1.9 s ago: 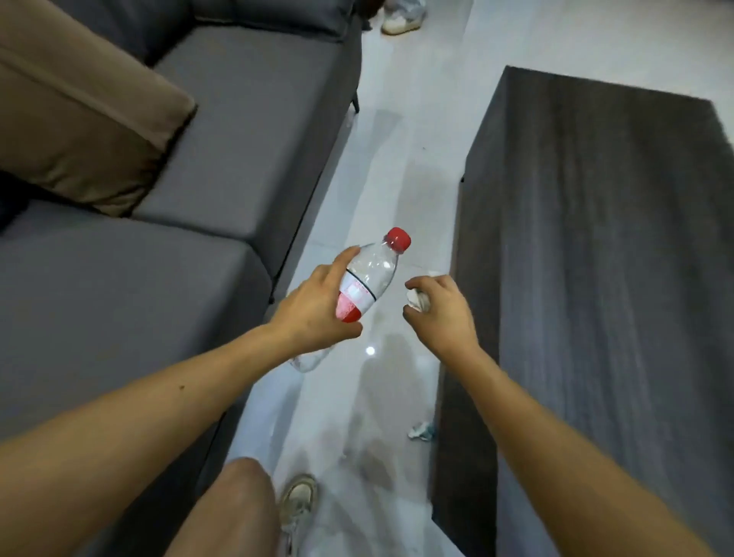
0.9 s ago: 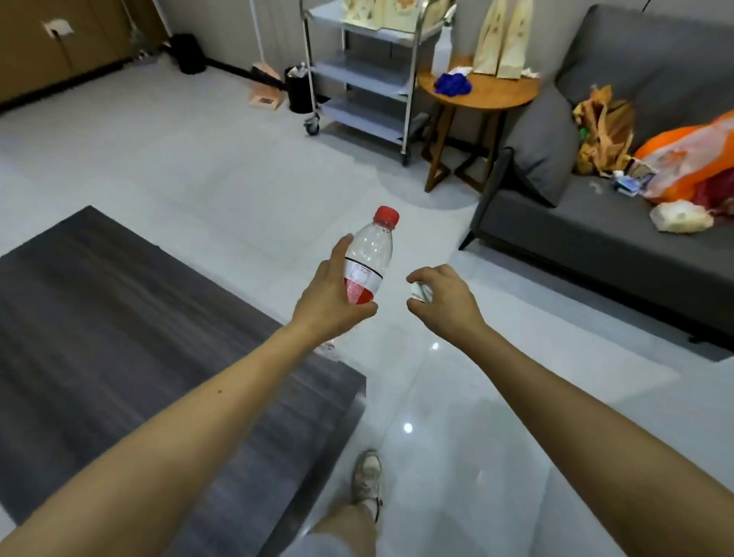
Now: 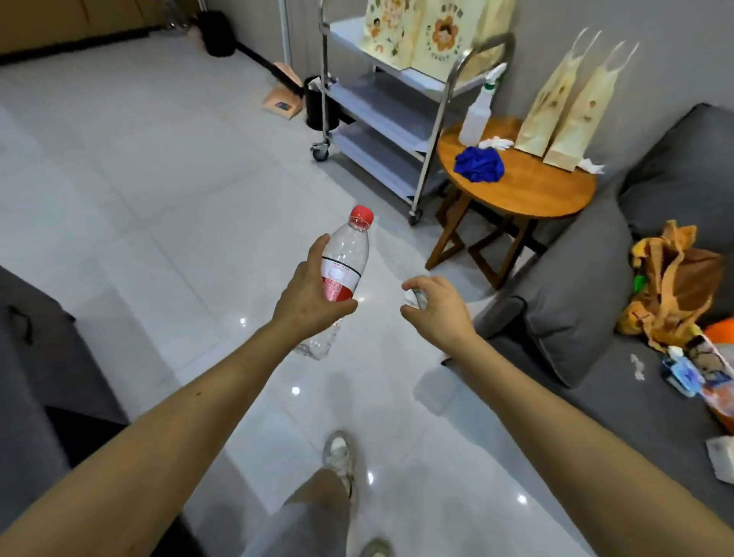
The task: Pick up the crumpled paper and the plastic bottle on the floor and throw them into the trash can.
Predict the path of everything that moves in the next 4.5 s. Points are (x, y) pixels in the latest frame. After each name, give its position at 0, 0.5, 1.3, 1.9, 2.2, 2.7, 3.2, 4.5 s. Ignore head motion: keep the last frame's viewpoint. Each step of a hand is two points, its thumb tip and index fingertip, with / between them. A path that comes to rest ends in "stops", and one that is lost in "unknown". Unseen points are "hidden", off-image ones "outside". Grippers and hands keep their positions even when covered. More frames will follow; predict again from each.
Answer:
clear plastic bottle with red cap: (337, 280) (277, 131) (210, 16) outside outside outside (310, 29) outside
small crumpled white paper: (416, 297) (331, 131) (246, 20) outside outside outside (314, 48) hidden
left hand: (354, 304)/(325, 235) (289, 138)/(261, 95) (218, 16)/outside outside outside outside (311, 32)/(313, 20) outside
right hand: (403, 302)/(402, 281) (323, 135)/(321, 126) (241, 21)/(240, 19) outside outside outside (310, 45)/(316, 48) outside

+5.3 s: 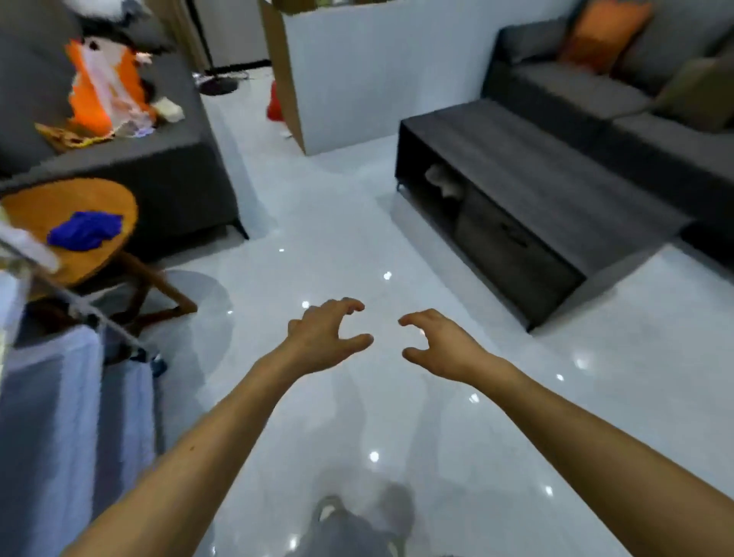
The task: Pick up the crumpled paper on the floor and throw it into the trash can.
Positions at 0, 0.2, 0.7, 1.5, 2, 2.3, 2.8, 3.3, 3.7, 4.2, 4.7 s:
left hand: (374, 332)/(365, 302) (487, 292)/(484, 265) (653, 248)/(660, 230) outside outside outside outside outside/(727, 58) (695, 94)/(679, 92) (612, 174)/(601, 169) (587, 196)/(577, 193)
right hand: (400, 350)/(396, 318) (509, 314)/(510, 290) (676, 281)/(689, 268) outside outside outside outside outside/(732, 75) (697, 107)/(685, 106) (611, 184)/(603, 178) (590, 207)/(582, 206)

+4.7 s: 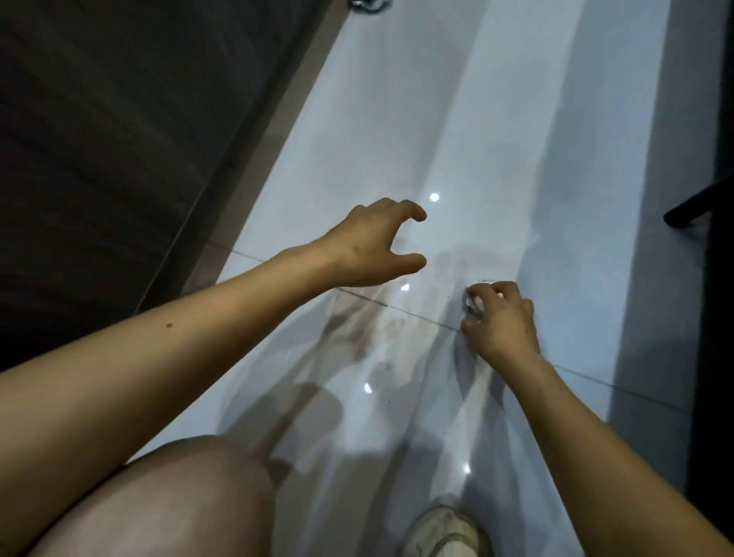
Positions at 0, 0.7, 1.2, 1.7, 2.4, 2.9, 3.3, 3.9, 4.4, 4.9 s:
crumpled white paper ball: (476, 301) (459, 312) (455, 228) hidden outside outside outside outside outside outside
crumpled paper with dark print: (368, 5) (368, 5) (368, 5) (368, 5) (368, 5) (368, 5) (368, 5) (376, 23) (394, 30) (397, 3)
left hand: (420, 255)/(422, 211) (413, 269)/(417, 229) (407, 190)/(407, 147) unknown
right hand: (473, 316)/(469, 290) (458, 319)/(462, 306) (438, 233)/(450, 194) unknown

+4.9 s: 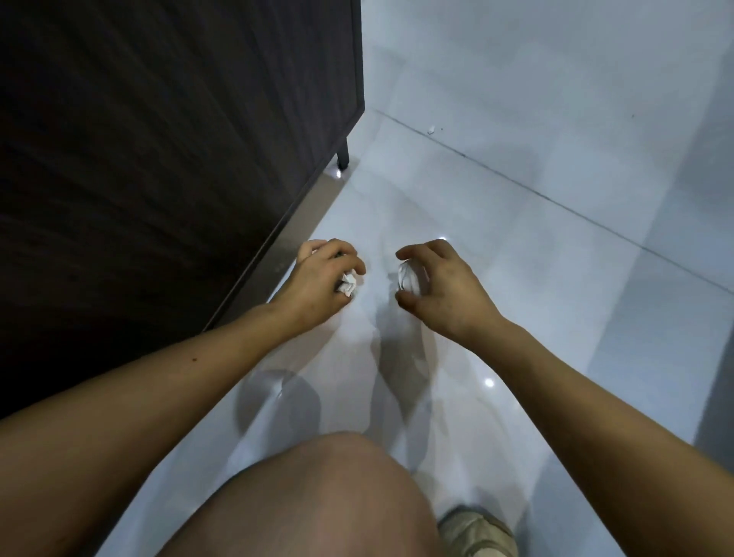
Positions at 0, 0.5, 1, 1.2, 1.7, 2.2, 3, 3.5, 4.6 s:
crumpled white paper ball: (409, 278) outside hidden hidden hidden hidden hidden hidden hidden
crumpled paper with dark print: (347, 283) outside hidden hidden hidden hidden hidden hidden hidden
left hand: (347, 285)/(360, 268) outside unknown
right hand: (398, 286)/(395, 246) outside unknown

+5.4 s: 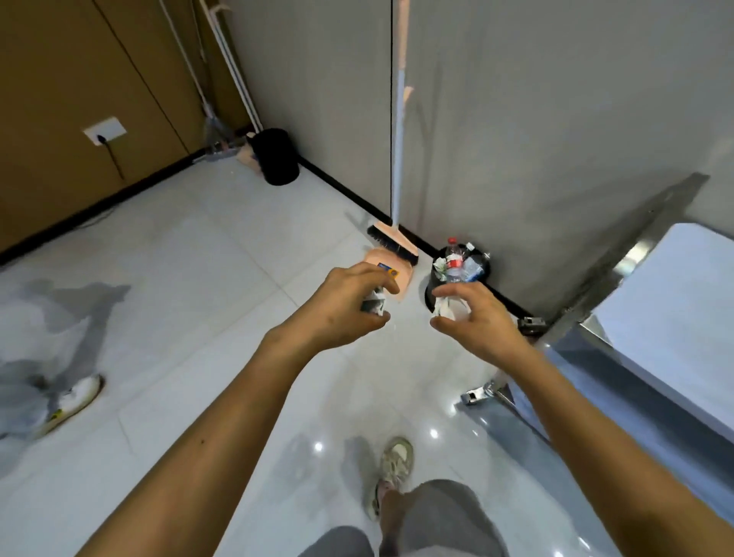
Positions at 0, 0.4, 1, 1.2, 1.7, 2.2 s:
crumpled white paper ball: (450, 308) (466, 206) (483, 187) (484, 206) (474, 264) hidden
crumpled paper with dark print: (374, 302) (410, 181) (457, 162) (457, 183) (456, 244) (465, 259)
left hand: (389, 308)/(400, 286) (417, 187)/(430, 175) (457, 165)/(471, 163) (459, 186)/(472, 183) (456, 249)/(467, 245) (465, 263)/(474, 257)
right hand: (431, 317)/(430, 289) (453, 211)/(456, 194) (471, 186)/(482, 178) (473, 205)/(483, 198) (468, 262)/(478, 255) (466, 269)/(476, 262)

